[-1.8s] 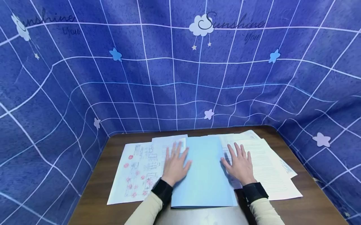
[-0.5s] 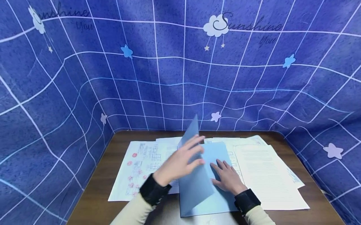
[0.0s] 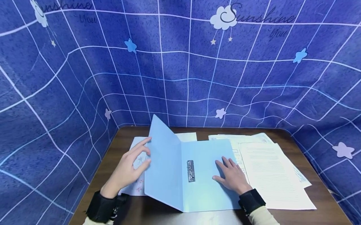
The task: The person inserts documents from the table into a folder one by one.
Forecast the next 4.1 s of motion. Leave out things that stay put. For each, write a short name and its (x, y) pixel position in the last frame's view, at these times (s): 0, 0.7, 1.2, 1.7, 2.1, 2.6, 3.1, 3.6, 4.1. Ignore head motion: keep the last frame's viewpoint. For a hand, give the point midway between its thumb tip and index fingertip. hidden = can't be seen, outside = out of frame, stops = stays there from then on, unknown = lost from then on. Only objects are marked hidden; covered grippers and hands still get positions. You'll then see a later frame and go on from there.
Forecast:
light blue folder with metal clip: (188, 172) (182, 172) stops
left hand: (147, 158) (133, 162) (136, 168) (158, 166) (178, 168) (182, 170) unknown

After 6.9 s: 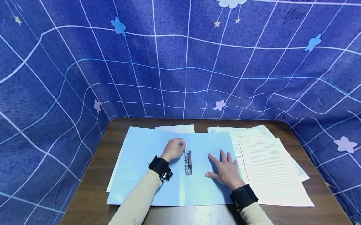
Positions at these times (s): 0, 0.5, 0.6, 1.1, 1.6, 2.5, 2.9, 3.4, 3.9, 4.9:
left hand: (182, 146) (182, 147) (182, 147) (182, 147) (180, 155) unknown

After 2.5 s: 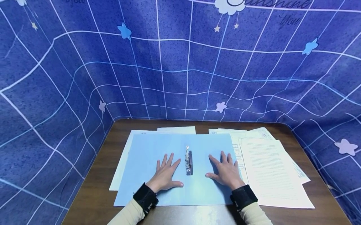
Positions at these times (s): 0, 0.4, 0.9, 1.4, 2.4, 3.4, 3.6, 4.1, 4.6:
white document with a full page of text: (272, 171) (272, 171) (272, 171) (272, 171) (272, 171) (271, 171) (270, 171) (267, 168) (277, 152)
right hand: (205, 165) (205, 165) (205, 165) (207, 162) (262, 157) (272, 165) (275, 164) (287, 162) (303, 144)

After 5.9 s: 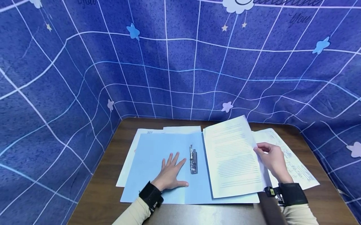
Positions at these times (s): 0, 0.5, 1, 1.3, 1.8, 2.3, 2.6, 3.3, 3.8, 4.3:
white document with a full page of text: (234, 159) (226, 162) (224, 163) (223, 164) (221, 164) (219, 166) stops
right hand: (252, 146) (242, 149) (239, 152) (238, 153) (237, 156) (237, 159) stops

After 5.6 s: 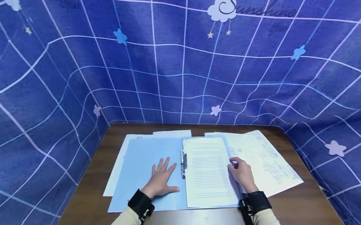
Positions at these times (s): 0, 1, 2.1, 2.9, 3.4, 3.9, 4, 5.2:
white document with a full page of text: (208, 171) (199, 169) stops
white sheet with a shorter block of text: (248, 162) (248, 162) (248, 162) (253, 162) (258, 159) (268, 153) (270, 152) (262, 141)
right hand: (227, 163) (247, 160) (251, 163) (256, 165) (264, 159) (283, 149) (289, 146) (290, 140)

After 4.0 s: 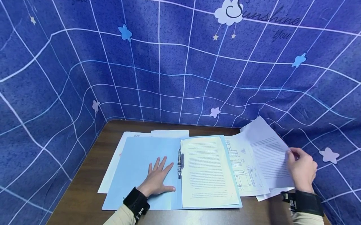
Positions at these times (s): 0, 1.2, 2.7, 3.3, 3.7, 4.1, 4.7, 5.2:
white sheet with a shorter block of text: (267, 156) (260, 145) (216, 165) (211, 167) (209, 169) (208, 170) stops
right hand: (286, 150) (287, 144) (237, 159) (230, 161) (228, 162) (227, 163) stops

